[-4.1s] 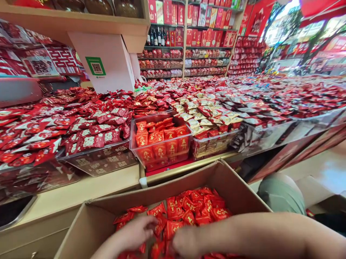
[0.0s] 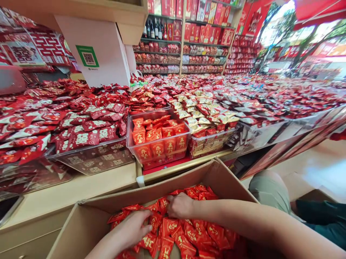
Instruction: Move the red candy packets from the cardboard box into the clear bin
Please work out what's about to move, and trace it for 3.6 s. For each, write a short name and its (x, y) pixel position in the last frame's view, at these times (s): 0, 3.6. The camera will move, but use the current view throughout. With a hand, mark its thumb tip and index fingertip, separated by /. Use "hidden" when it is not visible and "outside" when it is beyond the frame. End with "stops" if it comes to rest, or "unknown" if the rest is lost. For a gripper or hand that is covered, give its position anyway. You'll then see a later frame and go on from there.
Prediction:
left hand: (150, 226)/(156, 215) (144, 232)/(149, 216)

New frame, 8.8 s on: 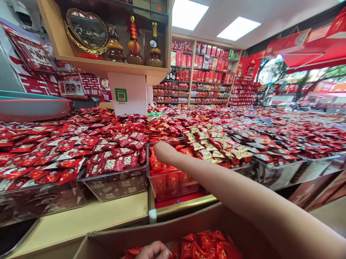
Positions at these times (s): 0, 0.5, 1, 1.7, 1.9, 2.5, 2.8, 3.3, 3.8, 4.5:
red candy packet with gold lettering: hidden hidden outside (180, 240) (179, 243) (161, 151) (155, 154) (155, 155) (155, 154) (157, 152)

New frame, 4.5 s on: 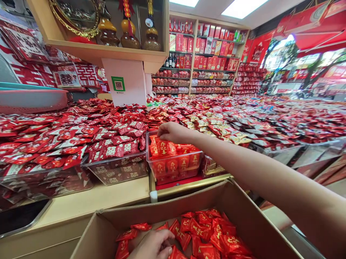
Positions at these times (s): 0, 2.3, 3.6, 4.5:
red candy packet with gold lettering: hidden hidden (178, 233) (177, 216)
left hand: (169, 248)/(177, 241) (168, 256)/(173, 248) (155, 233)/(156, 229) (176, 234)/(173, 202)
right hand: (163, 138)/(159, 136) (160, 151)/(159, 149) (177, 241)/(178, 236) (179, 216)/(179, 201)

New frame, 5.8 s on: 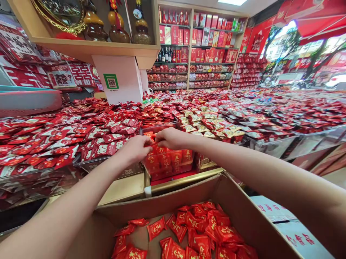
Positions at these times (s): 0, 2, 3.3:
left hand: (153, 149)/(154, 149) (168, 244)/(173, 233) (172, 222)/(170, 202)
right hand: (160, 145)/(158, 145) outside/(191, 249) (172, 210)/(169, 201)

